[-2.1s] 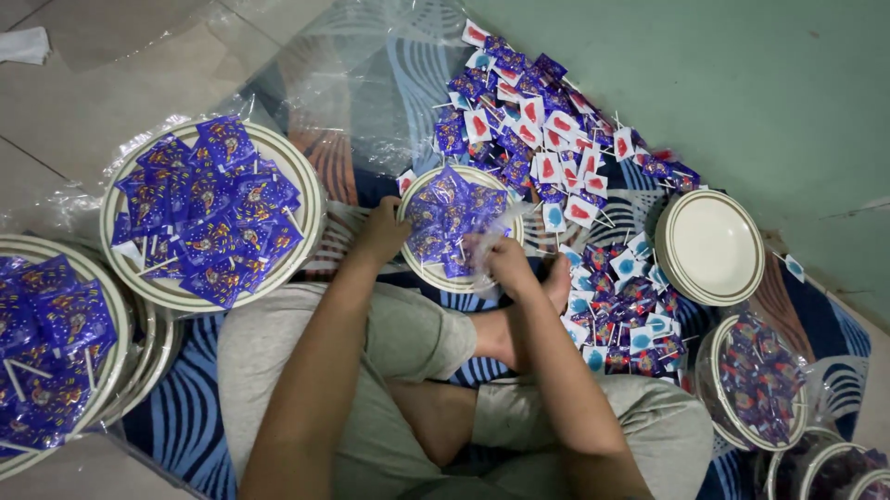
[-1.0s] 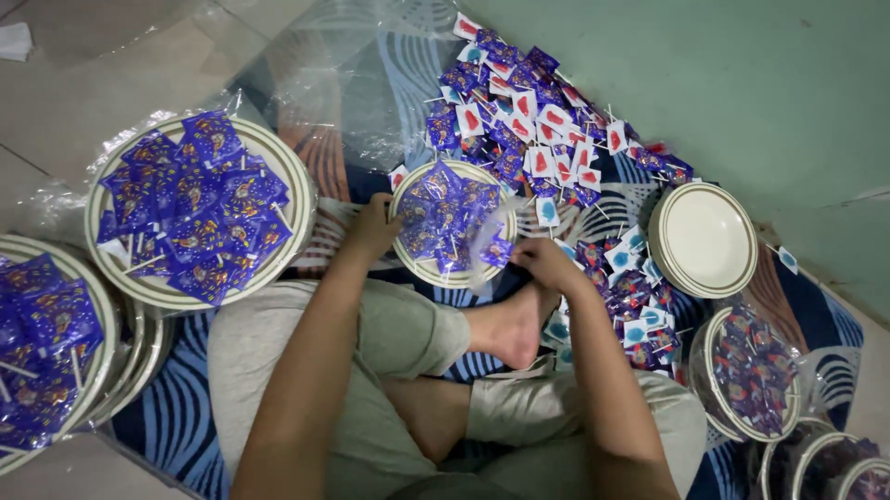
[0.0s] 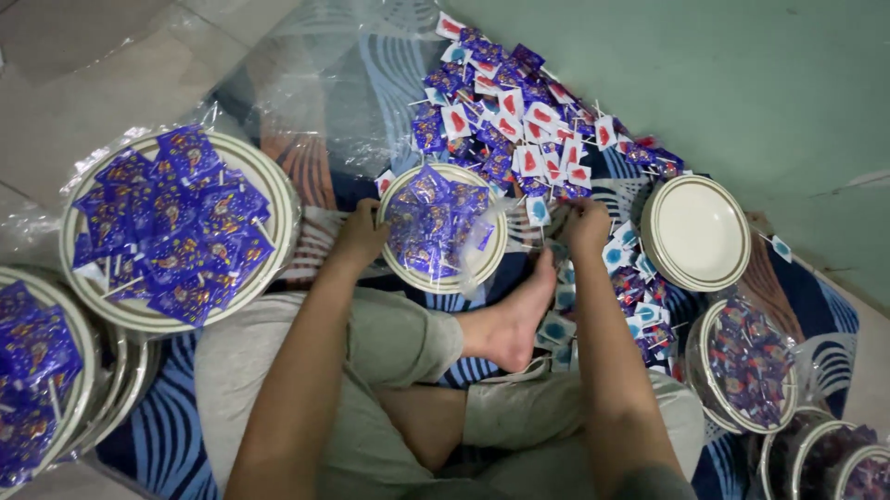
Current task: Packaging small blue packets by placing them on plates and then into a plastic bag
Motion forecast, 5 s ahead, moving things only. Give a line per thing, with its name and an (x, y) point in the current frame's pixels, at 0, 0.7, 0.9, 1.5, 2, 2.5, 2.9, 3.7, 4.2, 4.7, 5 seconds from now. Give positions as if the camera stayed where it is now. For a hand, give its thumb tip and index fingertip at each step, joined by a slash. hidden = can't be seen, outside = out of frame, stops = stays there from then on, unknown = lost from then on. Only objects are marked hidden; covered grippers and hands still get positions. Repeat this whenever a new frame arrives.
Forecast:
small blue lollipop packet: hidden (532, 213) (524, 232) hidden hidden hidden hidden hidden hidden hidden hidden
small blue lollipop packet: hidden hidden hidden hidden hidden hidden hidden (573, 200) (579, 194) (574, 237) (506, 234)
right hand: (576, 207)/(572, 201) (544, 198)/(545, 195) (529, 226)/(525, 204) (530, 236)/(528, 227) (503, 274)/(517, 247) (541, 254)/(535, 244) (485, 264)/(474, 256) (589, 202)/(584, 197) (575, 200)/(587, 196) (575, 224)/(572, 226) (519, 234)/(528, 234)

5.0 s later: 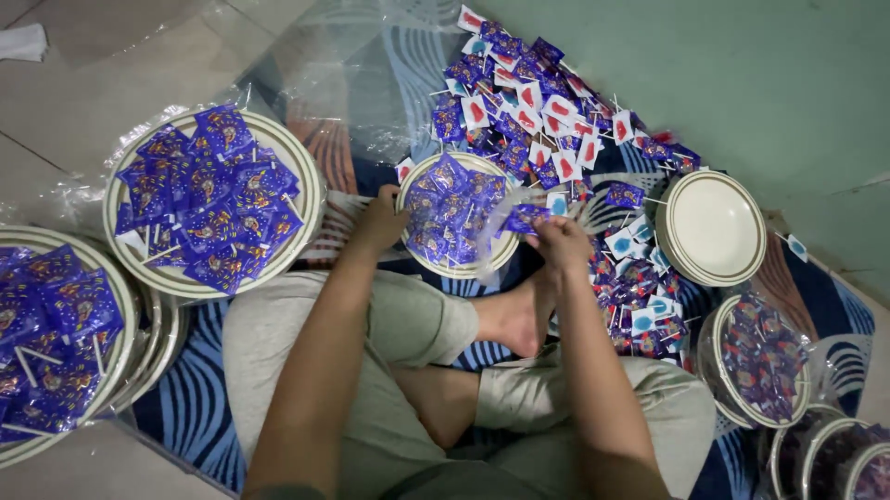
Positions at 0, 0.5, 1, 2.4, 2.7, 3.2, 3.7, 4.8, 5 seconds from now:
small blue lollipop packet: (524, 218) (486, 220) hidden hidden hidden hidden hidden hidden hidden
small blue lollipop packet: (624, 196) (624, 196) (626, 191) (490, 210) hidden hidden hidden hidden hidden
small blue lollipop packet: hidden hidden hidden (571, 161) (571, 161) (569, 159) (562, 216) hidden hidden
right hand: (537, 218)/(546, 219) (508, 217)/(506, 220) (629, 195)/(624, 215) (499, 208)/(500, 203) (526, 206)/(521, 202) (554, 176)/(569, 158) (563, 224)/(566, 207) (555, 197)/(551, 195) (567, 170)/(572, 167)

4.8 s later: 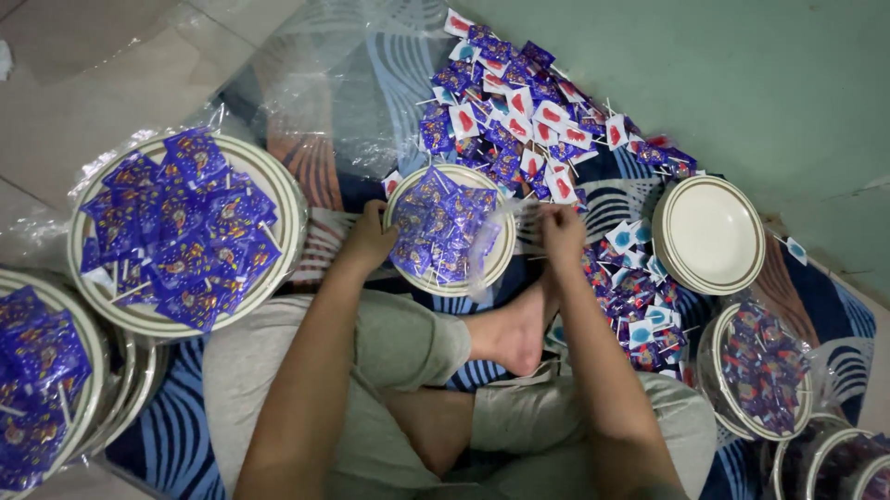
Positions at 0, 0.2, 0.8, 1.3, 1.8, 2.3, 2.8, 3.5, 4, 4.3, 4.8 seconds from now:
small blue lollipop packet: (562, 187) (561, 189) (564, 226) (497, 234) (499, 229) (499, 229) hidden hidden hidden hidden hidden
small blue lollipop packet: hidden (554, 182) (554, 182) (554, 182) (554, 182) (550, 184) (536, 238) (488, 234) hidden hidden hidden
small blue lollipop packet: hidden hidden hidden hidden hidden hidden (540, 182) (540, 182) (541, 179) (562, 196) (495, 258)
right hand: (543, 214)/(540, 212) (556, 185)/(561, 181) (571, 233)/(569, 230) (505, 229)/(510, 217) (514, 215)/(523, 216) (536, 198)/(546, 194) (547, 226)/(550, 224) (495, 238)/(503, 238) (533, 188)/(548, 156) (570, 186)/(579, 178) (500, 253)/(508, 242)

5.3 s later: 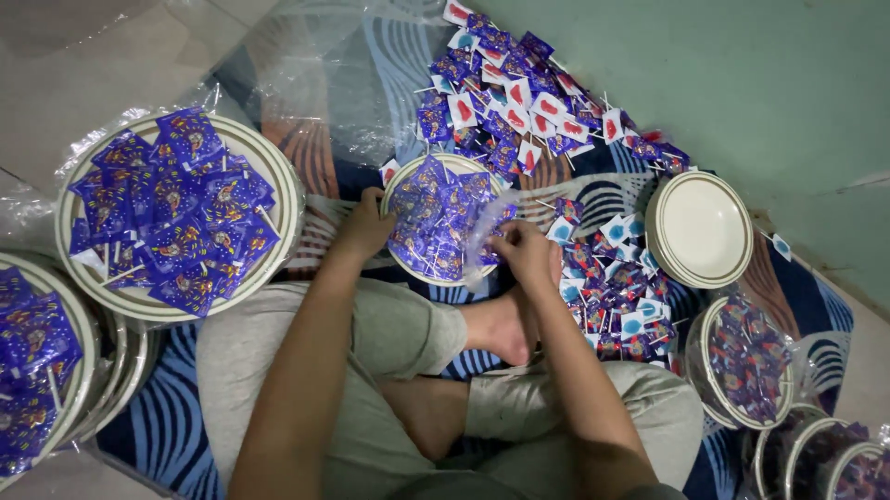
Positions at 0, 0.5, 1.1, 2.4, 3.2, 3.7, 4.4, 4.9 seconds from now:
small cream plate of blue packets: (446, 219) (449, 221) (471, 245) (486, 281) (486, 281) (486, 281) (486, 281) (460, 257)
clear plastic bag: (459, 225) (461, 229) (472, 256) (462, 275) (466, 291) (469, 297) (480, 314) (468, 304)
left hand: (395, 215)/(382, 197) (483, 303)/(466, 286) (441, 280)/(434, 281) (399, 304)/(407, 291) (402, 323)/(402, 318) (409, 346)/(412, 331) (398, 415)/(403, 419) (423, 350)/(417, 315)
right hand: (485, 241)/(499, 230) (525, 215)/(515, 201) (534, 292)/(539, 292) (533, 310)/(534, 310) (537, 325)/(538, 324) (546, 340)/(552, 345) (586, 304)/(575, 314) (509, 245)/(505, 248)

